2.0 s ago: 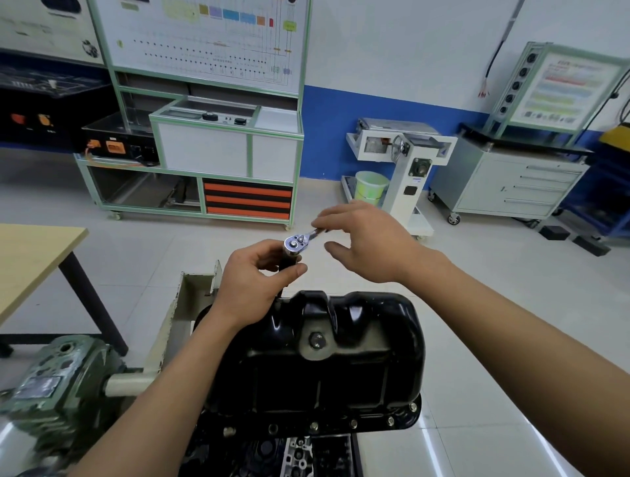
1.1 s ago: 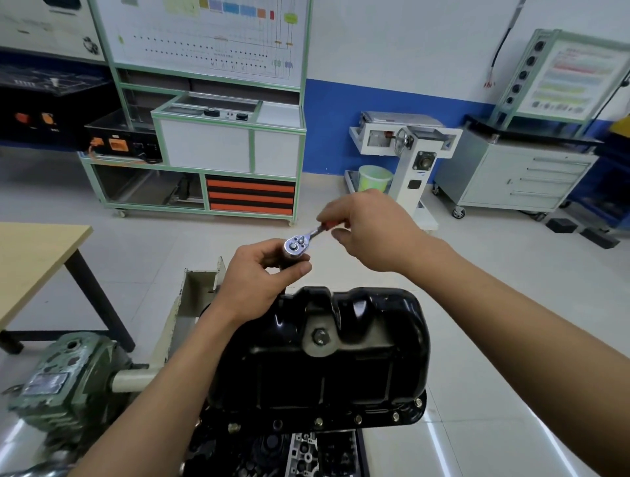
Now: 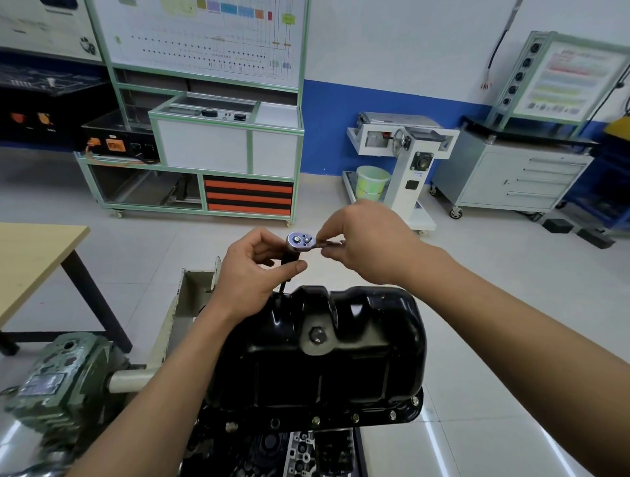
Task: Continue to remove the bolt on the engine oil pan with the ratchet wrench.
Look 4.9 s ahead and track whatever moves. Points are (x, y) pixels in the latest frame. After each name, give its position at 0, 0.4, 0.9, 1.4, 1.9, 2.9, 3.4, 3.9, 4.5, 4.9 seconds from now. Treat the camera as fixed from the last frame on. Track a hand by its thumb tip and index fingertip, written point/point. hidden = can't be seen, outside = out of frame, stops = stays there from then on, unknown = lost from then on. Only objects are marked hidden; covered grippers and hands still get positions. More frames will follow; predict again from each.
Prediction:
red-handled ratchet wrench with socket extension: (307, 243) (296, 240) (296, 265) (292, 254) (300, 239) (302, 244) (300, 264) (305, 246) (302, 263) (307, 250)
left hand: (303, 268)/(285, 253) (301, 265)/(305, 255) (301, 265)/(292, 259) (306, 274)/(304, 267) (298, 263)/(297, 246) (306, 272)/(308, 250) (300, 272)/(299, 253) (306, 275)/(307, 252) (307, 279)/(295, 261) (305, 278)/(302, 256)
right hand: (319, 243)/(310, 236) (326, 237)/(292, 222) (292, 292)/(317, 294) (321, 236)/(300, 238) (321, 236)/(317, 240) (331, 231)/(296, 226) (288, 275)/(332, 286) (323, 239)/(295, 230) (289, 280)/(335, 283) (322, 244)/(303, 240)

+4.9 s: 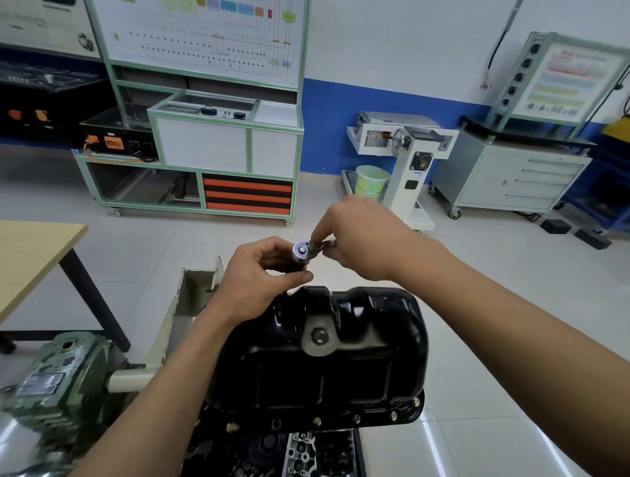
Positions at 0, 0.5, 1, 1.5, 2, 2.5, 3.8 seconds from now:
red-handled ratchet wrench with socket extension: (309, 250) (304, 243) (302, 252) (300, 245) (302, 257) (321, 248) (333, 213)
left hand: (308, 278)/(304, 256) (308, 272)/(298, 253) (308, 275)/(294, 258) (311, 276)/(307, 258) (307, 275)/(293, 261) (295, 271)/(300, 264) (270, 294)/(272, 294)
right hand: (325, 244)/(305, 240) (316, 241)/(307, 244) (309, 259)/(306, 253) (307, 252)/(294, 232) (298, 271)/(318, 273) (310, 270)/(300, 241) (317, 222)/(322, 214)

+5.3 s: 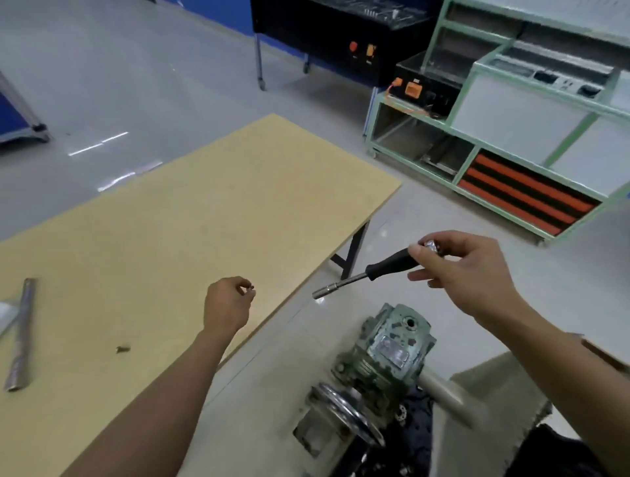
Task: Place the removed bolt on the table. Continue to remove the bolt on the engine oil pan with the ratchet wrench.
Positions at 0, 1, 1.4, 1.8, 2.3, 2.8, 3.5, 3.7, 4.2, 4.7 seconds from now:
red-handled ratchet wrench with socket extension: (418, 253) (566, 238) hidden outside outside outside outside outside outside outside
left hand: (252, 290)/(251, 290) (281, 275)/(283, 268) outside outside outside outside outside outside outside outside
right hand: (410, 247)/(414, 248) (545, 233)/(553, 236) outside outside outside unknown

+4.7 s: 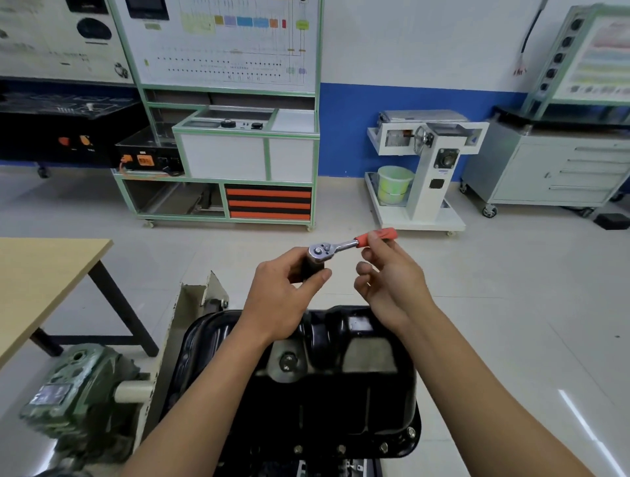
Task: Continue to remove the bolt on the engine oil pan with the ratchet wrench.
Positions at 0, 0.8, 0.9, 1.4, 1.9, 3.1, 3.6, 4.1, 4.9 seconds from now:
red-handled ratchet wrench with socket extension: (333, 249) (299, 248) (301, 248) (331, 253) (331, 257) (324, 249) (316, 271) (321, 262) (318, 260)
left hand: (326, 271)/(327, 259) (300, 252)/(283, 261) (301, 253)/(283, 261) (331, 285)/(337, 271) (325, 274)/(324, 269) (322, 278)/(325, 274) (318, 276)/(324, 273) (328, 286)/(332, 269) (326, 278)/(326, 264)
right hand: (365, 235)/(361, 239) (329, 270)/(354, 261) (334, 270)/(355, 259) (342, 225)/(341, 222) (368, 280)/(385, 279) (342, 240)/(328, 228) (308, 301)/(350, 298) (343, 260)/(301, 261) (324, 274)/(335, 267)

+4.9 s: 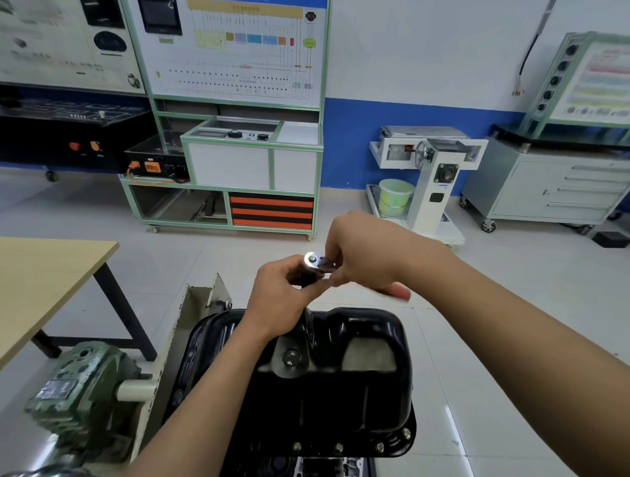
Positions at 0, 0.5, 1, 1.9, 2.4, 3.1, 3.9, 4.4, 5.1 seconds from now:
red-handled ratchet wrench with socket extension: (322, 264) (311, 260) (306, 275) (321, 254) (324, 269) (322, 249) (327, 254) (318, 248) (321, 260)
left hand: (329, 281)/(329, 268) (331, 288)/(328, 280) (325, 288)/(320, 296) (323, 281)/(327, 271) (324, 278)/(331, 265) (321, 281)/(325, 261) (316, 276)/(322, 259) (321, 275)/(319, 260) (322, 278)/(322, 264)
right hand: (327, 276)/(338, 270) (330, 261)/(296, 254) (294, 283)/(335, 275) (335, 243)/(311, 254) (309, 298)/(352, 295) (340, 240)/(315, 237) (363, 269)/(369, 270) (337, 248)/(333, 246) (365, 257)/(347, 264)

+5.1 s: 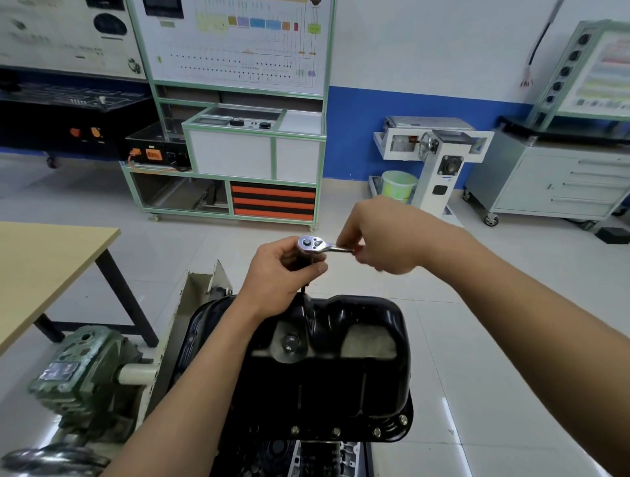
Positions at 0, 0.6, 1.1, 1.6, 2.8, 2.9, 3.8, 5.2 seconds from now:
right hand: (366, 244)/(347, 252) (327, 266)/(357, 272) (350, 277)/(355, 274) (333, 231)/(306, 225) (329, 231)/(309, 230) (330, 237)/(326, 241) (336, 239)/(310, 239) (300, 269)/(342, 272)

